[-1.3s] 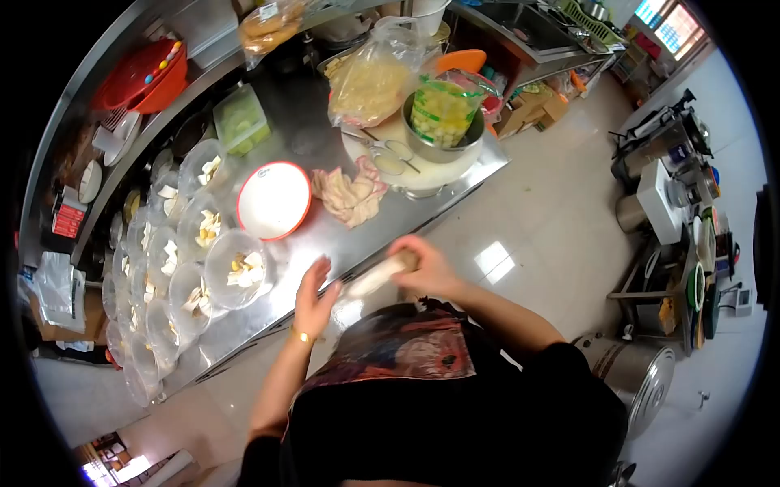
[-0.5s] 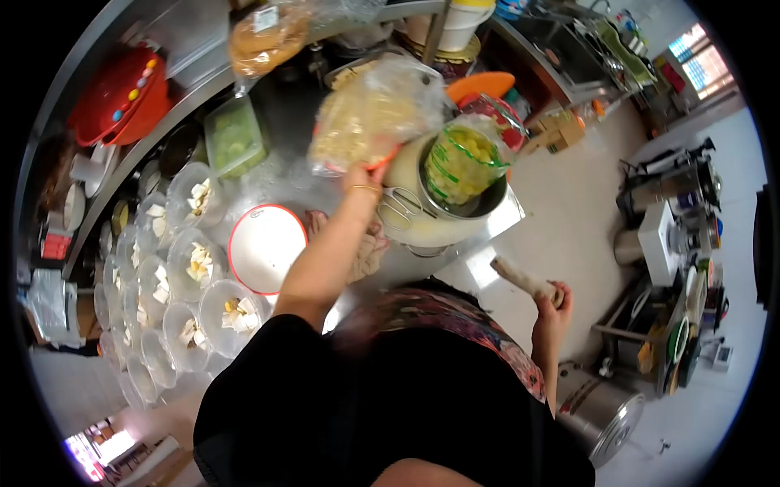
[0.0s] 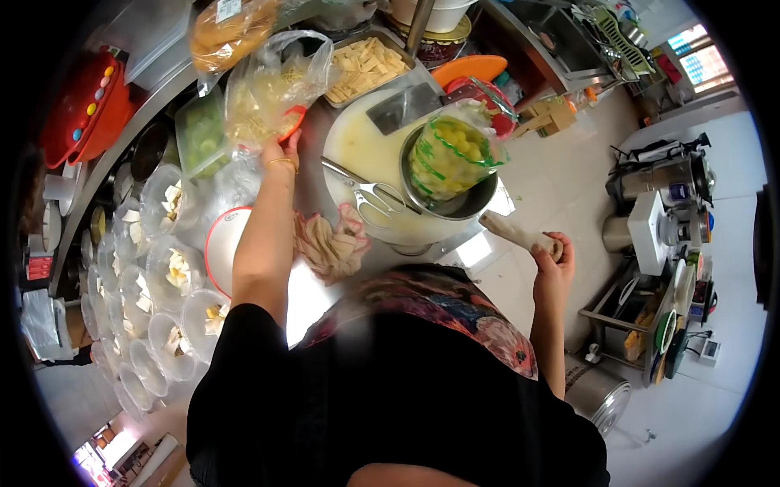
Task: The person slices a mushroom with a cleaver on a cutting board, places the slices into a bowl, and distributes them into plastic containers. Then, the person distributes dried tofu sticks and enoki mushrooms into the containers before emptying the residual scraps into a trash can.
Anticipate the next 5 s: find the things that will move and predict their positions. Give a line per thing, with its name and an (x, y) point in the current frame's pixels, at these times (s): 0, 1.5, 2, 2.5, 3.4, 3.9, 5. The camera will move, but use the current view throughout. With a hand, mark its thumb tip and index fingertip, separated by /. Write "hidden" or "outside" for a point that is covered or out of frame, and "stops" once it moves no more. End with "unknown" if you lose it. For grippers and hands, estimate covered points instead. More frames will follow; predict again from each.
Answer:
king oyster mushroom: (520, 235) (295, 258) (327, 323) (327, 305) (412, 163) (417, 185) (403, 181)
cleaver: (403, 108) (403, 108) (403, 108) (403, 108) (440, 123) (467, 170) (414, 179)
white bowl with red rim: (228, 250) (243, 256) (276, 296) (273, 284) stops
orange basket with clear bag of enoki mushrooms: (273, 97) (278, 114) stops
steel bowl with green-printed bag of quail eggs: (450, 166) (424, 140) (266, 189) (238, 193) stops
metal scissors: (369, 192) (369, 192) (369, 192) (359, 193) (309, 156) stops
dark chopstick: (372, 186) (372, 186) (372, 186) (343, 173) (365, 135) stops
left hand: (279, 133)/(275, 125) (308, 285)/(288, 270) (334, 345)/(316, 329) (332, 327)/(317, 312) (408, 187)/(398, 168) (416, 208)/(401, 188) (409, 195)/(391, 185)
right hand: (539, 246)/(551, 234) (472, 163)/(452, 146) (309, 197)/(297, 189) (367, 209)/(361, 184) (486, 137)/(473, 112) (506, 199)/(498, 188) (456, 196)/(456, 196)

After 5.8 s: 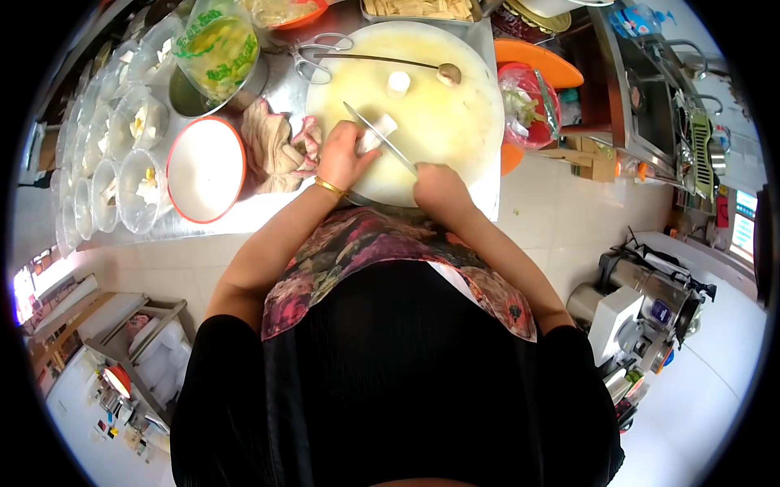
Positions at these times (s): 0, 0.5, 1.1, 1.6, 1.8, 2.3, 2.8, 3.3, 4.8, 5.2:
king oyster mushroom: (375, 134) (387, 146) (383, 149) (396, 139) (396, 138) (396, 134) (397, 129) (401, 121) (394, 124) (419, 104)
cleaver: (383, 139) (405, 147) (393, 140) (406, 135) (393, 128) (392, 131) (390, 135) (405, 143) (428, 117) (420, 142)
left hand: (377, 151)/(361, 135) (372, 158)/(385, 147) (370, 156)/(380, 148) (378, 150)/(392, 139) (376, 151)/(384, 145) (378, 156)/(384, 149) (378, 150)/(385, 141) (375, 153)/(383, 145) (351, 103)/(368, 89) (379, 95)/(385, 71)
right hand: (420, 180)/(417, 177) (447, 184)/(445, 186) (433, 183)/(430, 188) (448, 173)/(446, 176) (439, 167)/(435, 169) (436, 166)/(433, 170) (436, 167)/(435, 172) (448, 180)/(449, 183) (454, 171)/(455, 171) (452, 184)/(452, 183)

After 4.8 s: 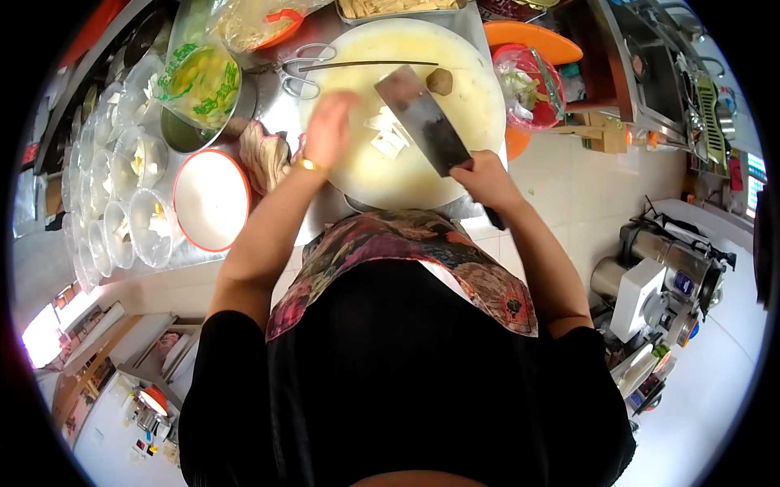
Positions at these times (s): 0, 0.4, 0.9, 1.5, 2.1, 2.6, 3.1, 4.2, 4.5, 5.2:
king oyster mushroom: (389, 131) (412, 106) (404, 123) (400, 125) (399, 127) (398, 129) (396, 131) (411, 113) (404, 135) (408, 110)
cleaver: (423, 119) (419, 145) (393, 152) (382, 148) (385, 151) (383, 156) (380, 158) (443, 160) (444, 215) (401, 151)
left hand: (343, 116)/(357, 99) (369, 103)/(372, 78) (374, 172)/(381, 161) (371, 172)/(380, 162) (365, 178)/(377, 167) (364, 179)/(375, 169) (364, 179)/(372, 169) (418, 146)/(431, 133) (422, 108)/(441, 81) (378, 168)/(387, 154)
right hand: (456, 173)/(458, 172) (456, 185)/(457, 182) (446, 189)/(445, 192) (427, 186)/(427, 189) (428, 192)/(428, 194) (428, 192)/(432, 194) (426, 197)/(429, 198) (473, 185)/(470, 160) (482, 227)/(476, 221) (450, 186)/(454, 190)

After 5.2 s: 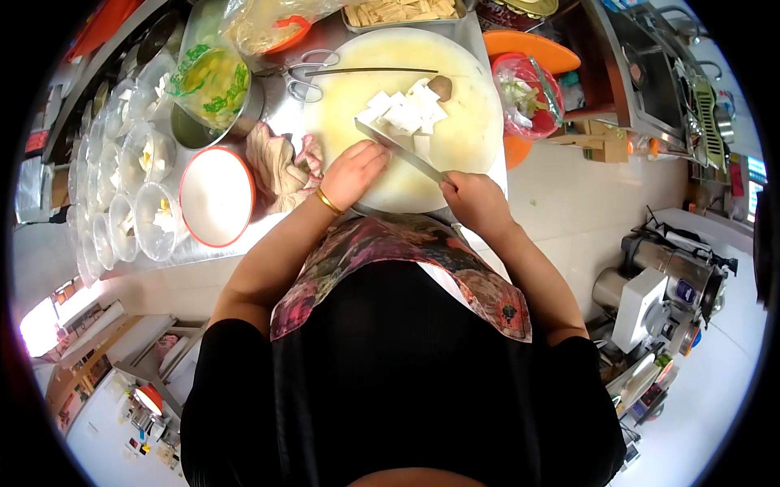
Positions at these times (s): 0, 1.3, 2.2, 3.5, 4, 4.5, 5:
cleaver: (401, 151) (390, 156) (391, 152) (464, 170) (431, 166) (422, 173) (423, 178)
left hand: (379, 168)/(388, 155) (376, 172)/(388, 161) (371, 175)/(378, 167) (380, 152)/(394, 143) (376, 176)/(380, 156) stops
right hand: (448, 185)/(452, 190) (435, 189)/(436, 192) (429, 189)/(433, 192) (495, 211)/(494, 206) (462, 209)/(466, 212) (455, 212)/(460, 217) (464, 214)/(470, 220)

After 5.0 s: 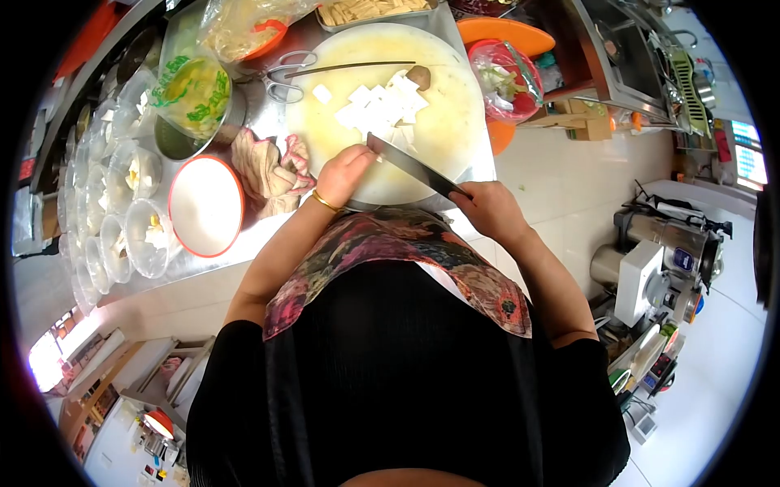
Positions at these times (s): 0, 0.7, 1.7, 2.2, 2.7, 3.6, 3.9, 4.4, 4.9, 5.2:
king oyster mushroom: (385, 110) (388, 112) (395, 124) (392, 104) (381, 111) stops
cleaver: (411, 166) (376, 149) (393, 185) (393, 139) (373, 150) (369, 160) (369, 165) (373, 171) stops
left hand: (366, 165)/(374, 156) (367, 163)/(372, 157) (427, 88)/(426, 67) (362, 175)/(373, 155) (357, 179)/(367, 160) (352, 183)/(363, 169) (351, 184)/(362, 171) stops
right hand: (455, 196)/(462, 202) (411, 177)/(419, 183) (446, 202)/(444, 197) (434, 168)/(438, 172) (421, 179)/(427, 184) (424, 190)/(424, 193) (423, 193)/(422, 196) (424, 197)/(425, 201) (420, 202)/(425, 203) (418, 200)/(423, 198)

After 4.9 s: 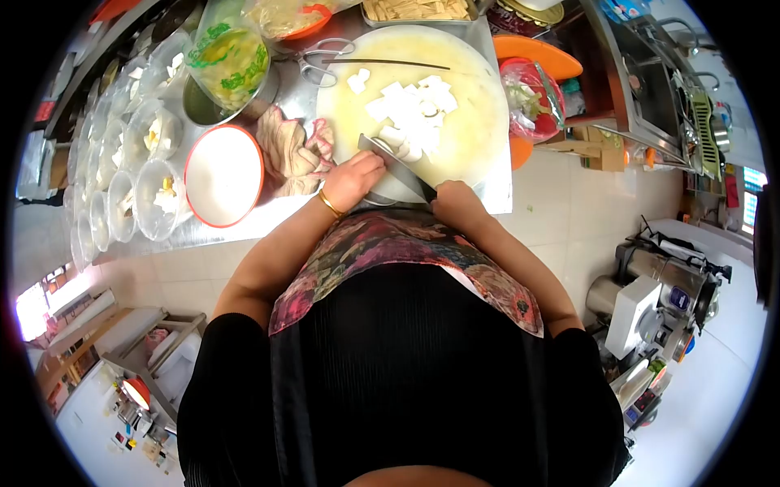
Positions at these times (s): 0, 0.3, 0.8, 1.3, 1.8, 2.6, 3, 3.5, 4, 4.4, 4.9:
king oyster mushroom: (412, 116) (411, 114) (423, 105) (425, 105) (372, 104) (420, 99) (429, 87) (257, 113) (218, 190) (218, 190) (228, 183)
cleaver: (396, 168) (396, 166) (441, 155) (461, 158) (386, 162) (494, 139) (441, 110) (295, 135) (250, 164) (440, 91) (442, 108)
left hand: (373, 181)/(384, 170) (372, 176)/(381, 165) (406, 143)/(423, 132) (436, 159)/(430, 113) (363, 131)/(350, 99) (384, 93)/(359, 72) (441, 106)/(410, 63) (279, 113)/(236, 102) (221, 140)/(208, 127) (323, 126)/(321, 112) (242, 202)/(248, 196)
right hand: (438, 202)/(442, 204) (436, 200)/(441, 199) (474, 180)/(472, 156) (461, 200)/(465, 210) (403, 183)/(405, 188) (495, 170)/(496, 176) (446, 140)/(449, 147) (310, 164)/(322, 169) (279, 177)/(285, 179) (466, 139)/(466, 113) (421, 154)/(411, 140)

